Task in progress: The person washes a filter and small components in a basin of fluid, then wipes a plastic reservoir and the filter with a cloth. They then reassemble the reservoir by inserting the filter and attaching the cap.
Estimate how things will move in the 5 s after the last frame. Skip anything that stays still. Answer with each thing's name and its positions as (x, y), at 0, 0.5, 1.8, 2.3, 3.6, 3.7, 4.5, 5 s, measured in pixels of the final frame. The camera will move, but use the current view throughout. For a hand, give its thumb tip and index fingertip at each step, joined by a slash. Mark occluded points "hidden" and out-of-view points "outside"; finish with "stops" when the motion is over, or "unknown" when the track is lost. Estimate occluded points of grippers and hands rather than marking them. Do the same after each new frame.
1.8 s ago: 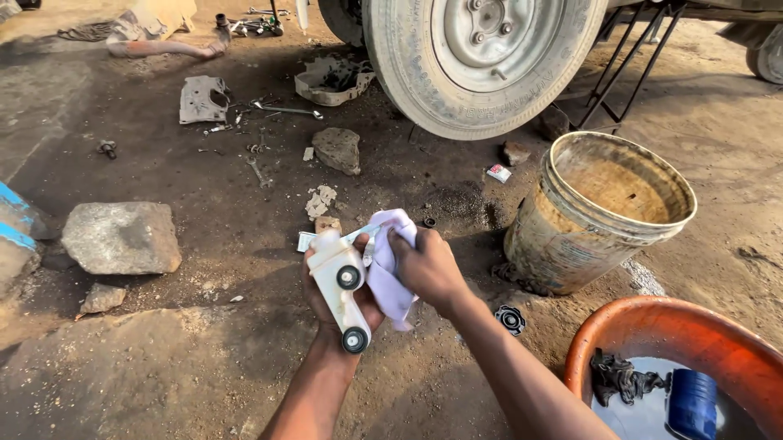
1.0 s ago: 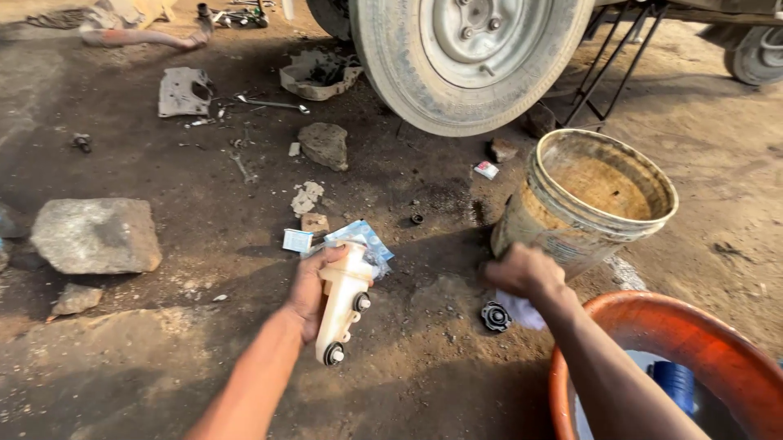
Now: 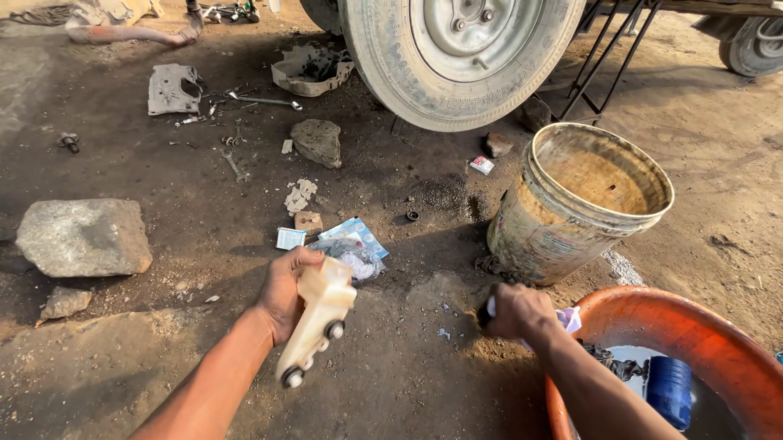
white plastic reservoir: (318, 317) (339, 347) (348, 281) (351, 286) (330, 305) (312, 307) (315, 285) (323, 251)
lavender cloth: (566, 320) (467, 282) (371, 232) (383, 242) (388, 288) (397, 292) (466, 197) (387, 209)
black reservoir cap: (485, 315) (456, 233) (409, 238) hidden (383, 246) (396, 229) (361, 227) (374, 228)
left hand: (321, 254)/(349, 279) (383, 296)/(390, 323) (330, 219)/(373, 229) (335, 212)/(377, 222) (350, 237)/(359, 253) (339, 241)/(346, 256) (350, 241)/(346, 236) (375, 211)/(372, 205)
right hand: (489, 327)/(497, 304) (483, 233)/(443, 239) (394, 261)/(385, 242) (404, 236)/(396, 228) (391, 269)/(395, 252) (399, 251)/(426, 229) (466, 172)/(453, 172) (394, 203)/(382, 185)

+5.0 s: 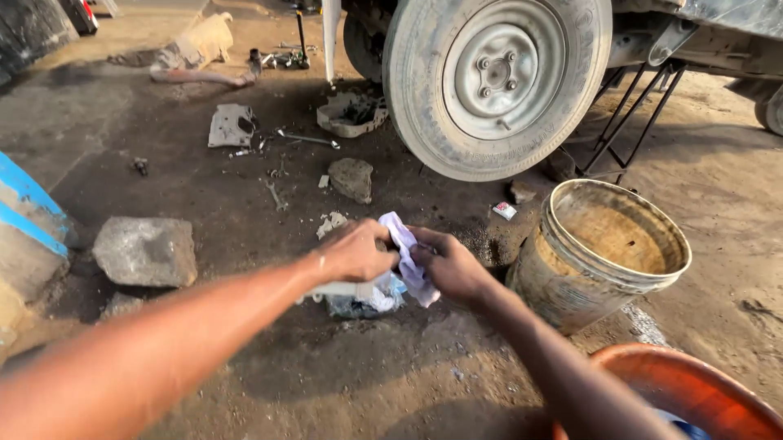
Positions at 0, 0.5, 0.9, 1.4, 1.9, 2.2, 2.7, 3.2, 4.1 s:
white plastic reservoir: (347, 291) (377, 319) (355, 327) (347, 343) (353, 344) (373, 335) (391, 340) (380, 342) (368, 353)
lavender cloth: (409, 257) (455, 301) (441, 275) (424, 291) (413, 302) (404, 259) (419, 256) (415, 277) (402, 295)
left hand: (397, 258)/(395, 252) (434, 286)/(431, 283) (394, 284)/(390, 291) (386, 294)/(385, 291) (387, 286)/(388, 296) (386, 267)/(396, 290) (412, 277)/(425, 297) (397, 275)/(415, 309) (399, 308)/(410, 317)
right hand: (414, 251)/(405, 233) (442, 250)/(445, 241) (450, 239)/(428, 257) (427, 246)/(401, 269) (424, 260)/(404, 245) (416, 260)/(404, 238) (413, 260)/(404, 249) (413, 263)/(400, 261) (390, 282)/(389, 286)

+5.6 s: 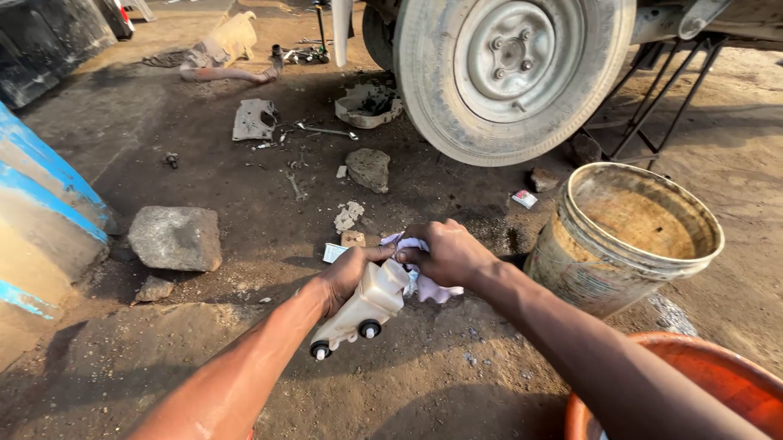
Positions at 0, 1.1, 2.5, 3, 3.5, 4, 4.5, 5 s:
white plastic reservoir: (365, 308) (368, 271) (333, 277) (381, 299) (368, 308) (385, 293) (375, 323) (397, 327)
lavender cloth: (423, 269) (395, 278) (441, 328) (436, 328) (436, 300) (443, 294) (424, 274) (438, 295)
black reservoir cap: hidden (342, 214) (420, 248) (426, 249) (421, 270) (403, 232) (408, 250) (413, 267)
left hand: (389, 250)/(403, 274) (342, 208)/(370, 220) (426, 255)/(413, 264) (429, 244)/(404, 261) (422, 268)/(428, 283) (413, 230)/(393, 259) (391, 262)/(407, 283) (413, 264)/(436, 289)
right hand: (403, 258)/(403, 244) (391, 257)/(382, 261) (426, 314)/(413, 306) (434, 361)/(420, 326) (448, 294)/(431, 289) (447, 262)/(455, 284) (427, 303)/(414, 278) (439, 292)/(449, 288)

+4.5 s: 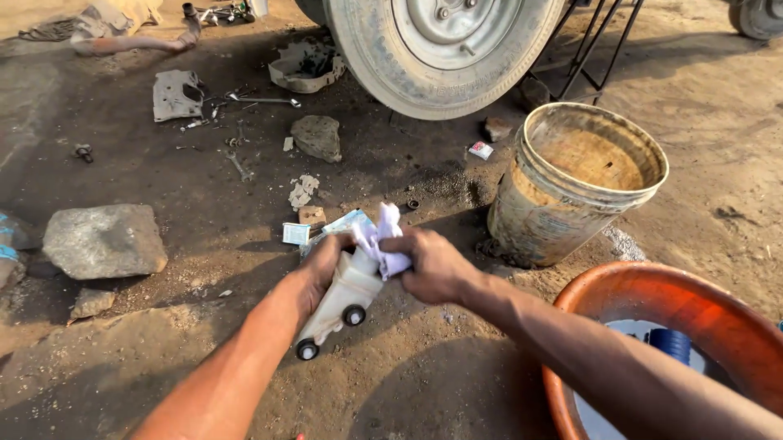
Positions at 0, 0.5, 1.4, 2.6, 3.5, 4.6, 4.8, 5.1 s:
white plastic reservoir: (341, 299) (364, 299) (425, 314) (456, 349) (460, 323) (466, 340) (474, 343) (476, 336)
lavender cloth: (384, 241) (402, 261) (462, 270) (511, 323) (510, 308) (516, 319) (524, 319) (527, 316)
black reservoir cap: (365, 219) (372, 236) (431, 249) (486, 285) (483, 261) (497, 280) (506, 281) (513, 275)
left hand: (349, 235)/(369, 254) (372, 233)/(399, 255) (435, 241)/(461, 283) (489, 280)/(499, 326) (486, 253)/(498, 297) (501, 276)/(511, 319) (509, 275)/(517, 319) (518, 271)/(529, 314)
right hand: (391, 270)/(374, 247) (402, 257)/(411, 252) (653, 346)/(656, 343) outside outside outside outside outside

